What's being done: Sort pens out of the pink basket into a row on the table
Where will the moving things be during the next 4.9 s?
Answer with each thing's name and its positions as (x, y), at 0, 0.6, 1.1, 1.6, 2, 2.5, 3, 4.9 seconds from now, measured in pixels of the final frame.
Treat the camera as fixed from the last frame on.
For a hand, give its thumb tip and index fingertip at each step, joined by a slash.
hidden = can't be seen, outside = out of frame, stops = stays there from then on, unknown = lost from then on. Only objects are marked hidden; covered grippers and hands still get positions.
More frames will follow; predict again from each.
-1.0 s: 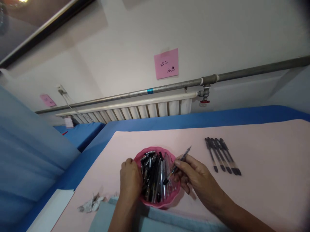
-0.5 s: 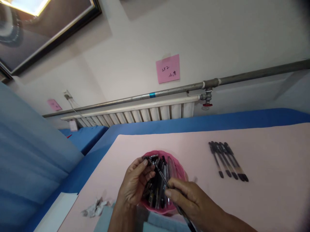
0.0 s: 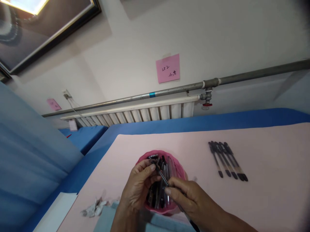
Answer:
black gel pen with clear barrel: (176, 198) (180, 193) (178, 188) (181, 176) (180, 177) (179, 178) (179, 179) (175, 193)
left hand: (157, 165)/(155, 162) (164, 169)/(162, 167) (159, 164)/(161, 164) (138, 161)/(139, 161) (137, 163)/(142, 158) (147, 173)/(152, 170) (133, 169)/(140, 167) (159, 164)/(159, 160)
right hand: (167, 187)/(173, 199) (168, 182)/(175, 188) (169, 178)/(176, 188) (174, 162)/(177, 173) (173, 166)/(179, 178) (173, 166)/(180, 176) (173, 168)/(177, 177) (166, 185)/(174, 196)

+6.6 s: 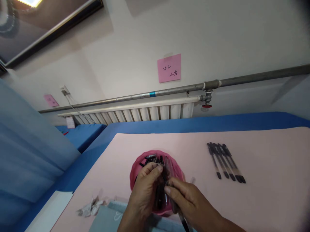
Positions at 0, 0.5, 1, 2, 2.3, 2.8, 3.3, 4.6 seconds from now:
black gel pen with clear barrel: (174, 199) (175, 200) (175, 200) (175, 192) (175, 191) (175, 191) (173, 206) (198, 175)
clear pen cap with black clip: hidden hidden hidden hidden hidden (143, 174) (149, 166) (186, 155)
left hand: (164, 166)/(164, 169) (161, 163)/(164, 166) (163, 166)/(162, 168) (145, 159)/(147, 161) (138, 171)/(142, 172) (143, 183)/(150, 182) (147, 161)/(146, 160) (161, 169)/(160, 164)
right hand: (166, 185)/(174, 198) (166, 185)/(174, 197) (166, 185)/(174, 198) (167, 178)/(170, 190) (167, 176)/(170, 190) (167, 176)/(169, 189) (162, 193)/(170, 205) (193, 169)/(193, 168)

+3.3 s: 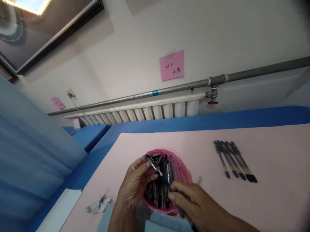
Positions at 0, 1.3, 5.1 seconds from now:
black gel pen with clear barrel: (179, 206) (203, 173) (218, 159)
clear pen cap with black clip: (154, 165) (192, 154) hidden
left hand: (151, 160)/(151, 160) (166, 168)/(165, 163) unknown
right hand: (168, 192)/(176, 204) (199, 168)/(200, 167) (226, 176)/(217, 166)

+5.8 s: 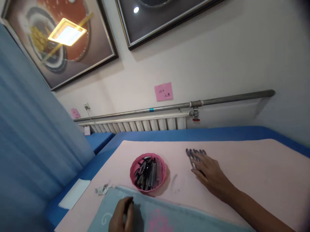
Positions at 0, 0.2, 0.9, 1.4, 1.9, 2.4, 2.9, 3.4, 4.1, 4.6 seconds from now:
clear pen barrel: hidden hidden hidden hidden (158, 165) (154, 165) (158, 162) (162, 159) (160, 161) (161, 162)
thin black ink refill: hidden hidden hidden hidden (139, 154) (137, 153) (153, 155) hidden hidden hidden
left hand: (130, 198)/(130, 193) (129, 170)/(129, 167) (146, 169)/(146, 171) (150, 171)/(148, 172) (141, 155)/(140, 156) (140, 153)/(139, 153) (138, 153)/(139, 153) (136, 158)/(137, 158) (133, 163)/(136, 160) (136, 161)/(138, 160)
right hand: (193, 170)/(188, 162) (181, 181)/(178, 180) (166, 161)/(166, 165) (158, 169)/(159, 169) (156, 165)/(157, 169) (155, 169)/(157, 173) (155, 160)/(153, 165) (158, 156)/(159, 159) (158, 160)/(161, 165) (159, 160)/(161, 165)

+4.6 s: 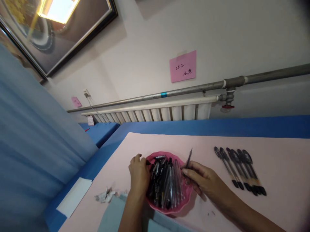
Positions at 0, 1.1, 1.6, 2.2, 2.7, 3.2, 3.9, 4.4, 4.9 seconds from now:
clear pen barrel: (186, 171) (177, 190) (179, 190) (181, 190) (184, 194) (183, 179) (184, 182) (185, 173) (190, 166)
black pen grip tip: hidden (159, 162) (161, 162) (166, 168) (171, 174) (175, 162) (176, 165) (185, 155) (202, 155)
small black pen end plug: hidden hidden hidden hidden hidden hidden hidden (166, 181) (176, 182)
left hand: (146, 163)/(149, 160) (161, 162)/(160, 161) (166, 164)/(164, 163) (170, 166)/(167, 166) (174, 174)/(173, 175) (159, 183)/(160, 182) (168, 203)/(168, 202) (168, 184)/(167, 184) (179, 183)/(174, 182)
right hand: (182, 168)/(186, 176) (176, 193)/(183, 200) unknown

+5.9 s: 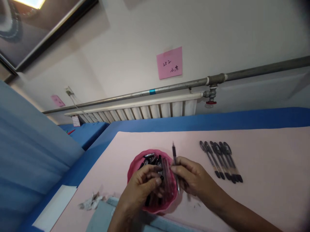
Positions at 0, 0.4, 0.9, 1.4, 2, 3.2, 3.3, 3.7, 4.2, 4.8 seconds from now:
clear pen barrel: (176, 169) (178, 161) (177, 163) (177, 160) (178, 161) (178, 161) (174, 167) (172, 172) (172, 172) (178, 164)
black pen grip tip: (174, 151) (188, 149) (187, 152) (189, 149) (188, 150) (186, 150) (181, 159) (177, 168) (177, 166) (184, 159)
small black pen end plug: (160, 177) (162, 177) (164, 179) (163, 173) (164, 176) (167, 177) (161, 181) (163, 178) (165, 176) (168, 173)
left hand: (162, 178)/(163, 170) (163, 177)/(161, 174) (165, 178)/(163, 176) (162, 169)/(163, 174) (164, 170)/(165, 182) (147, 166)/(147, 169) (146, 167)/(147, 169) (146, 168)/(148, 170) (140, 166)/(142, 169) (149, 169)/(151, 171)
right hand: (170, 166)/(173, 172) (174, 158)/(174, 163) (173, 162)/(173, 163) (173, 157)/(175, 162) (172, 158)/(174, 164) (172, 160)/(174, 166) (168, 170)/(167, 172) (167, 177)/(164, 177) (168, 175)/(165, 175) (174, 167)/(172, 169)

